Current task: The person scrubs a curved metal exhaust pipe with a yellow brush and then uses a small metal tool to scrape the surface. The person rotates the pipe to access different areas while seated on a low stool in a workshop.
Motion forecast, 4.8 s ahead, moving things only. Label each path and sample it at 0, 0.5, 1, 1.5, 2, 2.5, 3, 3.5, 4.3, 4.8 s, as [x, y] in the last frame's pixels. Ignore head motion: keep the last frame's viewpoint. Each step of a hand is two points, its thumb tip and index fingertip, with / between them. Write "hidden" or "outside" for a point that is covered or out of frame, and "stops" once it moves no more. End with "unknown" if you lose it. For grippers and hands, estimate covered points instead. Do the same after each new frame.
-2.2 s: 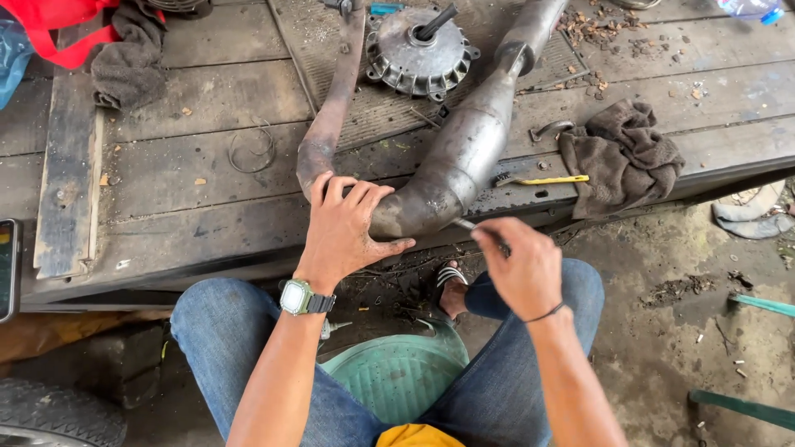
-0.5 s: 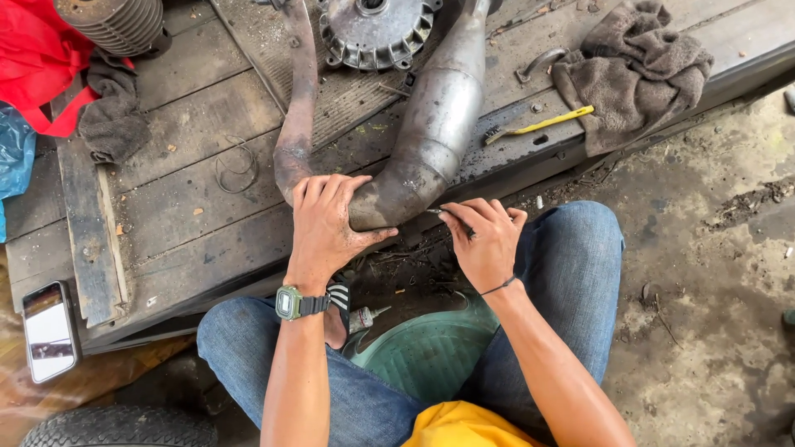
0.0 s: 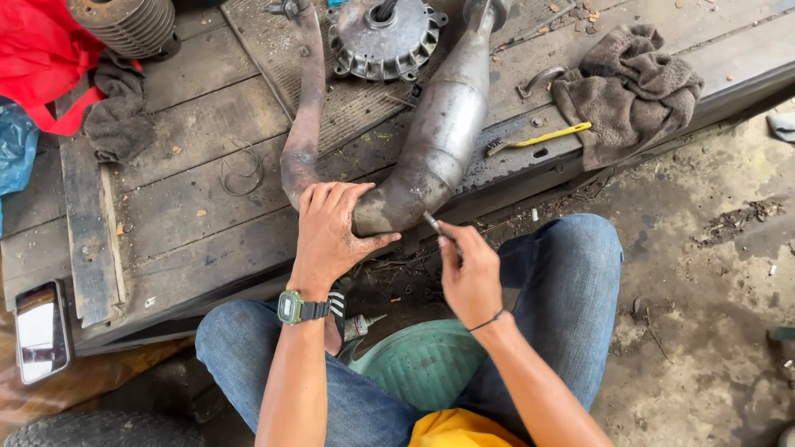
small metal scraping tool: [442, 233] [427, 242] [415, 247] [418, 249] [414, 244] [419, 244] [424, 242] [428, 222] [412, 233] [421, 240]
right hand: [445, 239]/[436, 229] [427, 246]/[423, 240] [415, 251]/[413, 250] [420, 254]/[417, 253] [414, 246]/[411, 247] [419, 248]/[420, 251] [422, 243]/[425, 244] [422, 223]/[419, 216] [411, 234]/[405, 234] [417, 241]/[417, 242]

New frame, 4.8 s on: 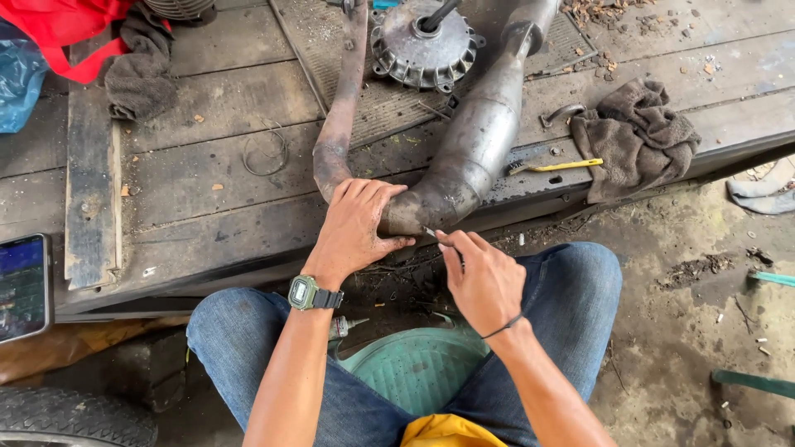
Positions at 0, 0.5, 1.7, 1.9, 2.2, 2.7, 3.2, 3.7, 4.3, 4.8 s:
curved metal exhaust pipe: [463, 168] [462, 169] [462, 165] [466, 168] [463, 169] [461, 167] [463, 165] [468, 153] [459, 154] [454, 148]
small metal scraping tool: [447, 245] [436, 239] [441, 240] [409, 239] [413, 239] [436, 236] [421, 221] [433, 213] [416, 213] [439, 205]
left hand: [408, 242]/[403, 188] [407, 242]/[404, 189] [405, 241]/[402, 188] [399, 242]/[404, 190] [407, 234]/[402, 190] [406, 241]/[401, 190] [411, 238]/[403, 190] [364, 179]/[354, 157] [352, 176]/[334, 140] [348, 175]/[330, 138]
right hand: [444, 245]/[442, 246] [439, 242]/[438, 244] [440, 246]/[442, 243] [404, 243]/[404, 243] [414, 244]/[413, 242] [435, 241]/[439, 239] [424, 222]/[425, 220] [436, 217]/[439, 217] [419, 216]/[420, 213] [439, 210]/[441, 208]

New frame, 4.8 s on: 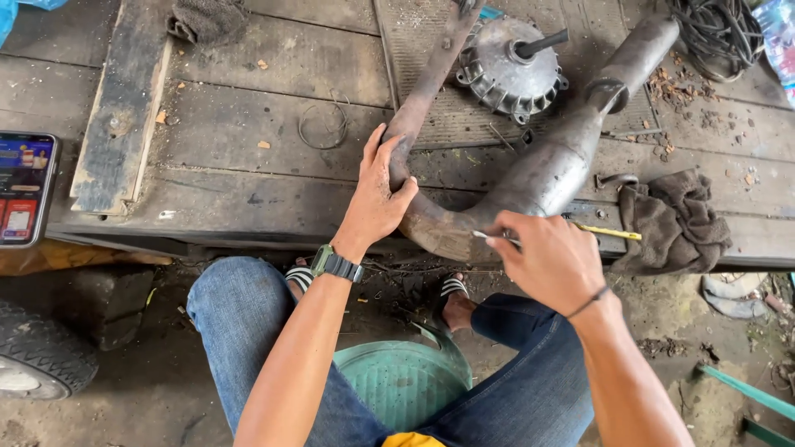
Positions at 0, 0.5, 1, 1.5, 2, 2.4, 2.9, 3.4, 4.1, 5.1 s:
small metal scraping tool: [498, 240] [442, 246] [467, 257] [475, 254] [490, 257] [468, 262] [469, 261] [497, 253] [517, 275] [503, 276]
left hand: [413, 179]/[405, 134] [411, 177]/[406, 137] [411, 181]/[405, 139] [413, 179]/[408, 139] [413, 180]/[408, 139] [410, 179]/[408, 140] [410, 181]/[410, 144] [409, 182]/[411, 143] [410, 182]/[417, 146] [411, 179]/[421, 146]
right hand: [499, 245]/[498, 242] [446, 255]/[435, 244] [474, 268]/[465, 260] [474, 258]/[471, 253] [494, 265]/[488, 261] [474, 270]/[465, 261] [469, 262]/[461, 256] [497, 259]/[492, 250] [508, 274]/[501, 263] [500, 273]/[496, 271]

